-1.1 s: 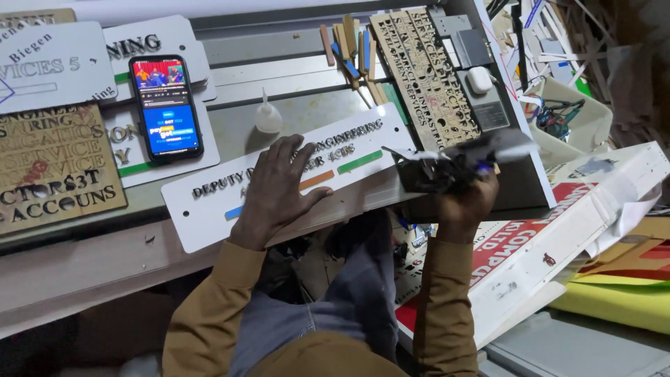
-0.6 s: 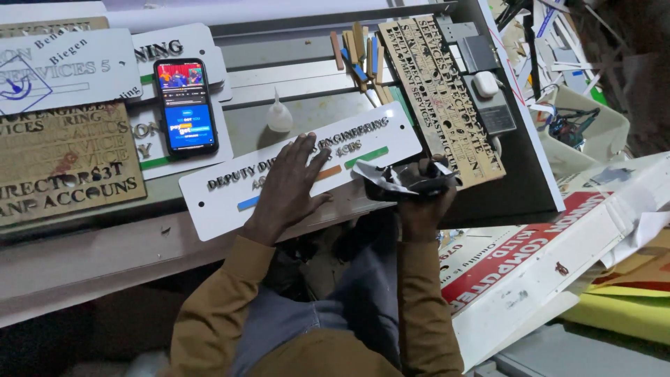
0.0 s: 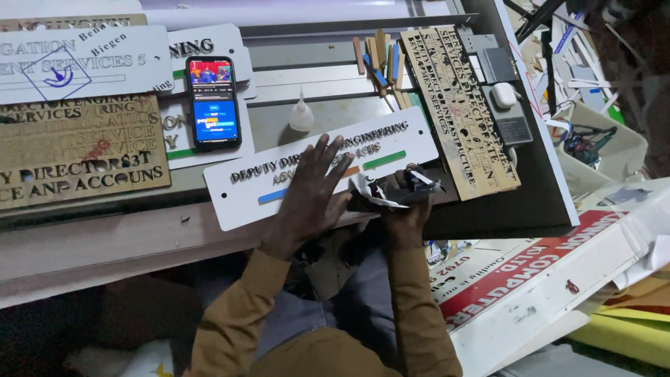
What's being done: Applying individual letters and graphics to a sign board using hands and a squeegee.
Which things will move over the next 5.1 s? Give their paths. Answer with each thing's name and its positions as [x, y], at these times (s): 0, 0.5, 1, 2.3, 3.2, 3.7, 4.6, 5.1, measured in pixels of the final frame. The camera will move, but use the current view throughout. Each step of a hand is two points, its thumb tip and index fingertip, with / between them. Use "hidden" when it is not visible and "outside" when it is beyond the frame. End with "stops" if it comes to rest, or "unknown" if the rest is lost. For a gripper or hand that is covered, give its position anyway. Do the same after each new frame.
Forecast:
black and white vinyl scrap: [394, 190] [335, 212] [335, 229] [323, 225] [323, 228] [327, 238] [326, 225] hidden
left hand: [353, 196]/[354, 155] [325, 199]/[338, 188] [335, 216]/[341, 211] [314, 194]/[324, 214] [313, 192]/[326, 212] [308, 205]/[328, 224] [318, 211]/[331, 213] [330, 190]/[327, 189]
right hand: [430, 174]/[412, 166] [336, 230]/[332, 218] [340, 236]/[339, 229] [350, 199]/[348, 179] [341, 220]/[339, 217] [336, 216]/[336, 213] [329, 238]/[324, 229] [354, 182]/[346, 175]

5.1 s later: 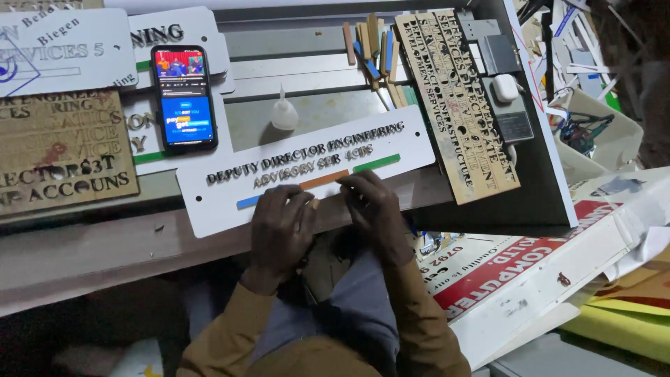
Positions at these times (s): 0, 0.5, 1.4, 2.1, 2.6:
left hand: [316, 200]/[313, 197] [330, 166]/[324, 154] [325, 167]/[326, 160] [327, 174]/[307, 150] [317, 168]/[306, 148]
right hand: [342, 189]/[334, 181] [337, 168]/[332, 157] [357, 171]/[352, 159] [355, 179]/[352, 172] [356, 172]/[351, 160]

